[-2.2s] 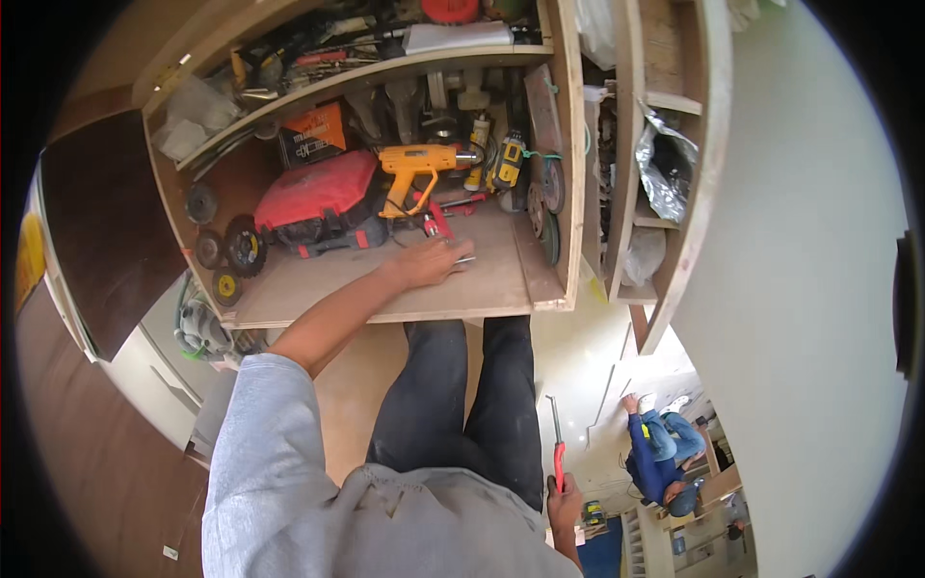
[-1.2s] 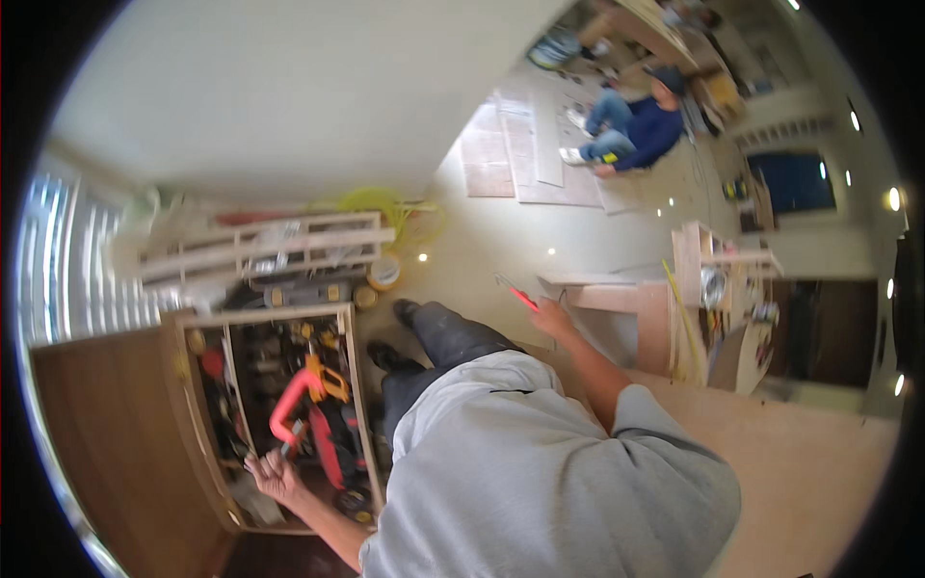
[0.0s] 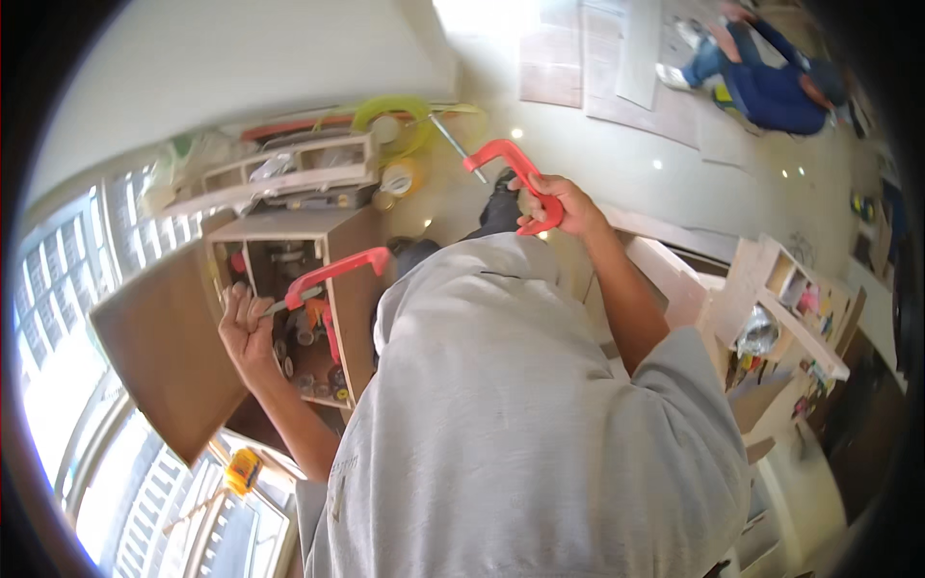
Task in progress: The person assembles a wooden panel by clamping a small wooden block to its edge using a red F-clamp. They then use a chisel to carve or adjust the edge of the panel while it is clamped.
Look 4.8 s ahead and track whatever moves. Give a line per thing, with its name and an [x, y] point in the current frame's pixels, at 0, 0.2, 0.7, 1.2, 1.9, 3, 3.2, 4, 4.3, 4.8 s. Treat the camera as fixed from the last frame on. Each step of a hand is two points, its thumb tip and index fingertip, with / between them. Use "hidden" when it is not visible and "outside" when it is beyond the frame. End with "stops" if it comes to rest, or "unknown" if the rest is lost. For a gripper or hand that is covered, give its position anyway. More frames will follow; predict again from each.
red C-clamp with steel screw: [332, 270] [337, 277] [331, 289] [312, 297] [312, 320] [367, 317] [370, 315] [441, 280] [453, 272] [460, 260]
red C-clamp with steel screw: [526, 171] [499, 171] [453, 189] [405, 218] [340, 256] [371, 280] [373, 279] [438, 249] [452, 243] [459, 234]
left hand: [227, 290]/[231, 297] [231, 304]/[238, 309] [241, 330]/[246, 329] [242, 321]/[249, 321] [279, 333]/[282, 334] [336, 321]/[338, 323] [338, 317]/[342, 318] [367, 306]/[376, 302] [376, 298]/[386, 295] [380, 298]/[389, 294]
right hand: [537, 174]/[518, 189] [510, 176]/[494, 193] [466, 187]/[454, 209] [417, 214]/[405, 236] [339, 255]/[349, 265] [380, 301]/[386, 291] [382, 301]/[389, 292] [440, 276]/[451, 270] [456, 271]/[464, 265] [463, 260]/[470, 256]

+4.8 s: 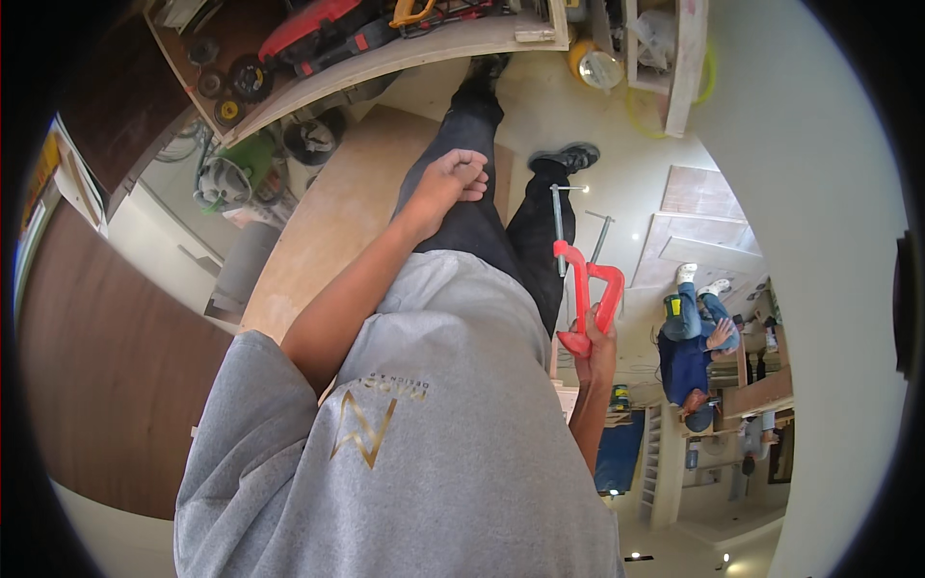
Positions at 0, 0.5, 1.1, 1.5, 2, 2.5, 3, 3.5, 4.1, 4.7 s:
red C-clamp with steel screw: [581, 292] [581, 284] [586, 291] [610, 319] [641, 402] [652, 418] [654, 407] [653, 394] [627, 405] [627, 414]
red C-clamp with steel screw: [611, 296] [600, 298] [609, 323] [647, 385] [662, 455] [655, 460] [655, 452] [636, 451] [605, 463] [606, 459]
left hand: [478, 164]/[483, 164] [452, 154]/[462, 154] [446, 130]/[459, 128] [560, 178]/[565, 173] [709, 369]/[700, 364] [729, 393]/[730, 400] [732, 366]/[735, 368] [680, 383]/[681, 372] [645, 403]/[646, 394] [645, 412]/[645, 404]
right hand: [589, 312]/[590, 310] [590, 309]/[592, 306] [594, 312]/[596, 310] [613, 343]/[616, 335] [631, 402]/[635, 392] [634, 416]/[636, 409] [640, 424]/[642, 414] [641, 413]/[640, 408] [621, 414]/[618, 412] [621, 424]/[617, 418]

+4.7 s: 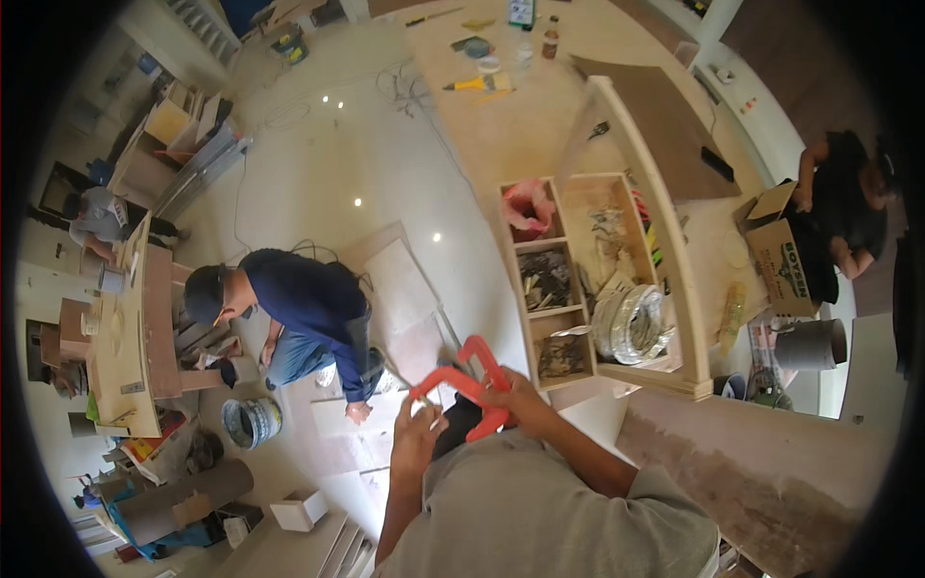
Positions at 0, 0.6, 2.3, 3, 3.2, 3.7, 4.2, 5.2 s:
red C-clamp with steel screw: [460, 384] [402, 236] [270, 90] [259, 55] [267, 46] [275, 34] [316, 22] [347, 15]
red C-clamp with steel screw: [488, 366] [399, 189] [437, 32] [432, 33] stops
left hand: [428, 409]/[422, 391] [339, 225]/[355, 232] [258, 92]/[260, 95] [259, 54]/[257, 59] [269, 43]/[268, 45] [272, 30]/[277, 26] [304, 23]/[313, 19] [383, 13]/[384, 18]
right hand: [479, 394]/[485, 382] [428, 245]/[434, 238] [460, 65]/[470, 63] [312, 44]/[314, 39] [274, 40]/[275, 32] [275, 39]/[277, 40] [310, 23]/[314, 26] [346, 13]/[347, 17]

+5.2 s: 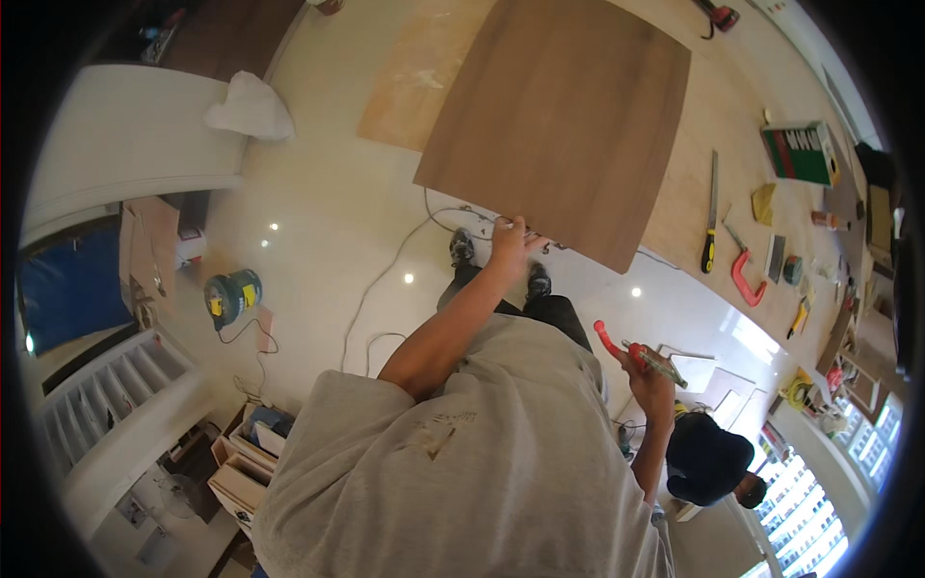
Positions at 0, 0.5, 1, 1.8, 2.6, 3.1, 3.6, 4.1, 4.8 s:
red C-clamp with steel screw: [624, 355] [562, 336] [471, 278] [457, 273] [465, 263] [506, 319] [524, 359] [432, 344] [440, 358]
brown wood-grain panel: [556, 127] [580, 109] stops
left hand: [523, 215]/[523, 215] [523, 239]/[532, 246] [421, 215]/[464, 226] [429, 201]/[452, 205] [474, 280]/[487, 253] [488, 288]/[495, 296] [517, 346]/[518, 330] [442, 336]/[439, 326] [447, 351]/[441, 348]
right hand: [622, 355]/[630, 357] [581, 334]/[582, 342] [528, 261]/[506, 284] [505, 267]/[482, 265] [470, 274]/[458, 276] [548, 314]/[563, 283] [530, 404]/[524, 376] [383, 374]/[410, 368] [448, 408]/[466, 402]

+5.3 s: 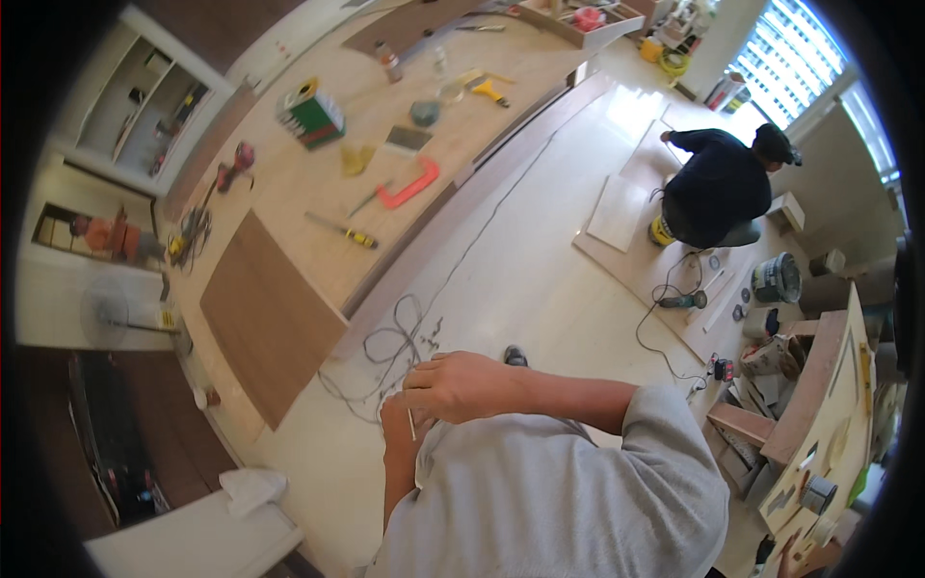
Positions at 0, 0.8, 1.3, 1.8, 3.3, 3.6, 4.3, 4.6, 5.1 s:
red C-clamp with steel screw: [410, 415] [485, 223] [497, 163] [518, 118] hidden hidden [537, 221] [604, 355] [629, 379]
left hand: [437, 400]/[425, 398] [508, 247]/[503, 245] [502, 188]/[497, 187] [523, 149]/[512, 146] [525, 152]/[524, 143] [510, 191]/[513, 183] [508, 256]/[527, 250] [585, 358]/[585, 341] [614, 434]/[631, 428]
right hand: [430, 420]/[406, 402] [491, 206]/[481, 187] [488, 128]/[483, 115] [533, 84]/[540, 84] [538, 107]/[542, 99] [537, 145]/[543, 148] [557, 245]/[565, 247] [627, 384]/[629, 381] [673, 461]/[668, 467]

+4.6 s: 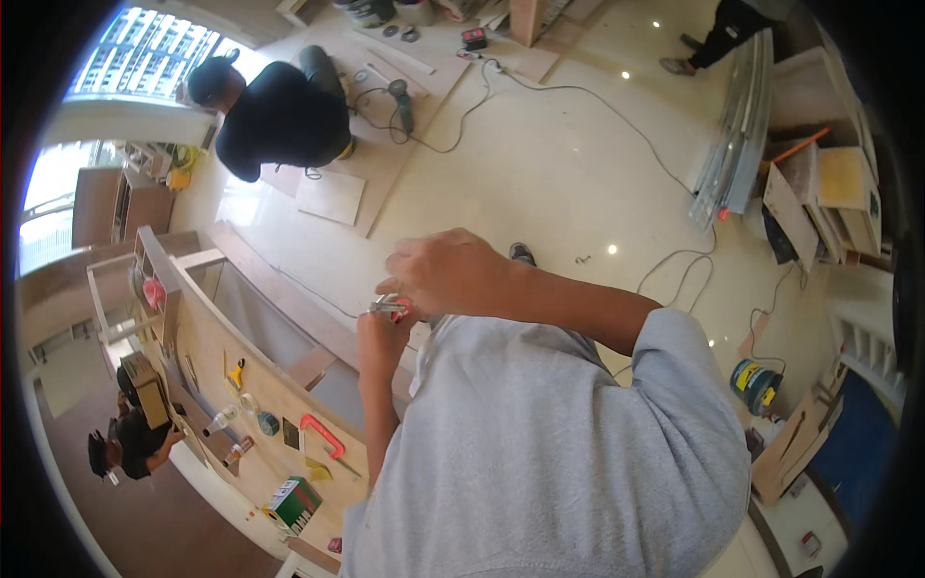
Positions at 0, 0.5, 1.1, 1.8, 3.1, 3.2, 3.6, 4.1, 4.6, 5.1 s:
red C-clamp with steel screw: [396, 308] [421, 267] [453, 218] [559, 299] [716, 427] [720, 428] [709, 432] [708, 443] [700, 459] [637, 500]
left hand: [416, 307]/[402, 306] [496, 262]/[489, 237] [448, 263]/[464, 245] [530, 312]/[537, 308] [700, 410]/[706, 407] [705, 406]/[710, 403] [691, 417]/[699, 411] [698, 427]/[703, 423] [710, 481]/[701, 470] [633, 521]/[636, 509]
right hand: [405, 301]/[405, 294] [482, 236]/[512, 213] [455, 255]/[478, 257] [562, 344]/[565, 340] [714, 456]/[700, 460] [727, 451]/[714, 450] [718, 467]/[698, 468] [716, 476]/[700, 473] [654, 510]/[647, 506] [567, 502]/[560, 495]

